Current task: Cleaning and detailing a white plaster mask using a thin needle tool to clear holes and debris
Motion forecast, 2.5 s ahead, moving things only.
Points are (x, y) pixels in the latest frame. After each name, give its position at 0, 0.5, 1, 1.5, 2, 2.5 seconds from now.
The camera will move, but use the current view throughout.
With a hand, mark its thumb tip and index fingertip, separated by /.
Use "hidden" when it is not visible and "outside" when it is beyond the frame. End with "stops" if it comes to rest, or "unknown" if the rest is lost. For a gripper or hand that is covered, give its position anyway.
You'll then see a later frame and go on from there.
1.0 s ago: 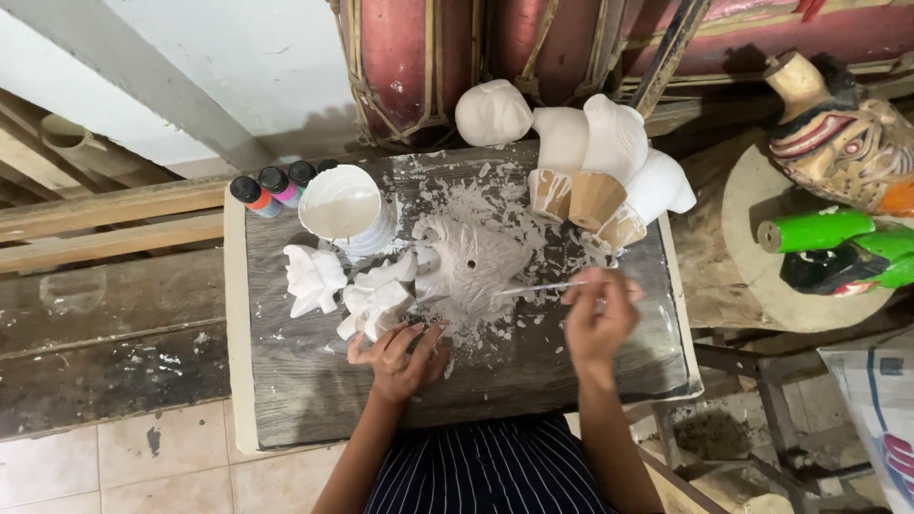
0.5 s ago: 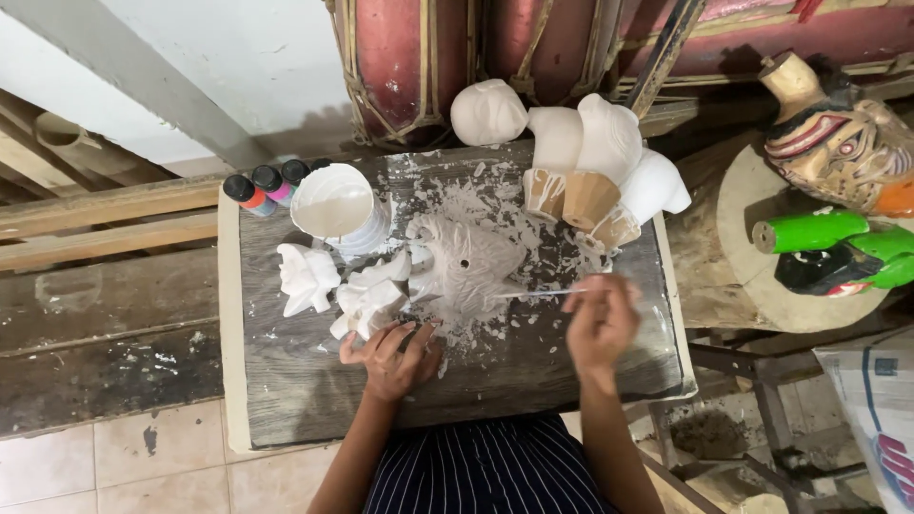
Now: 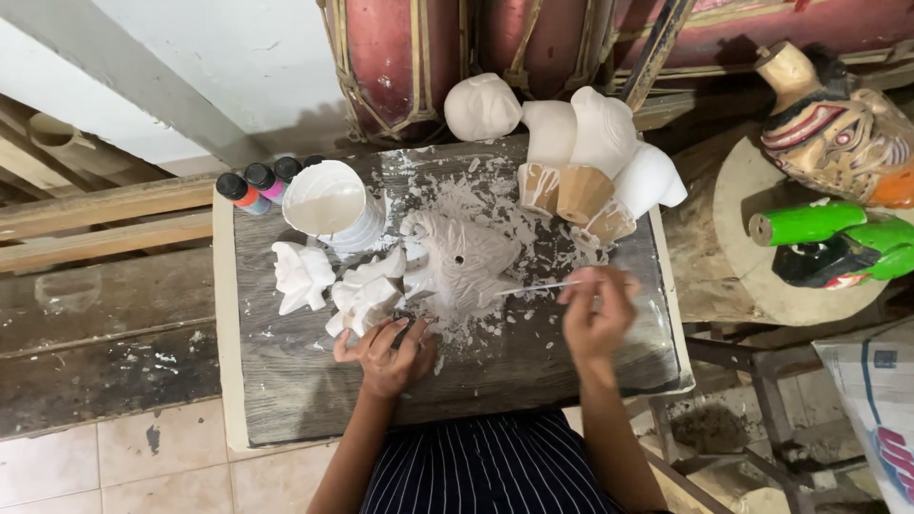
thin white needle-like tool: (550, 286) (557, 287) (580, 280) (543, 253) (556, 238) (510, 275)
left hand: (423, 328)/(423, 324) (425, 331)/(424, 324) (436, 335)/(435, 324) (465, 330)/(465, 317) (457, 328)/(456, 316) (463, 330)/(453, 324)
right hand: (587, 273)/(568, 290) (617, 274)/(589, 286) (645, 266)/(614, 279) (587, 230)/(569, 244) (618, 218)/(590, 229) (557, 264)/(539, 270)

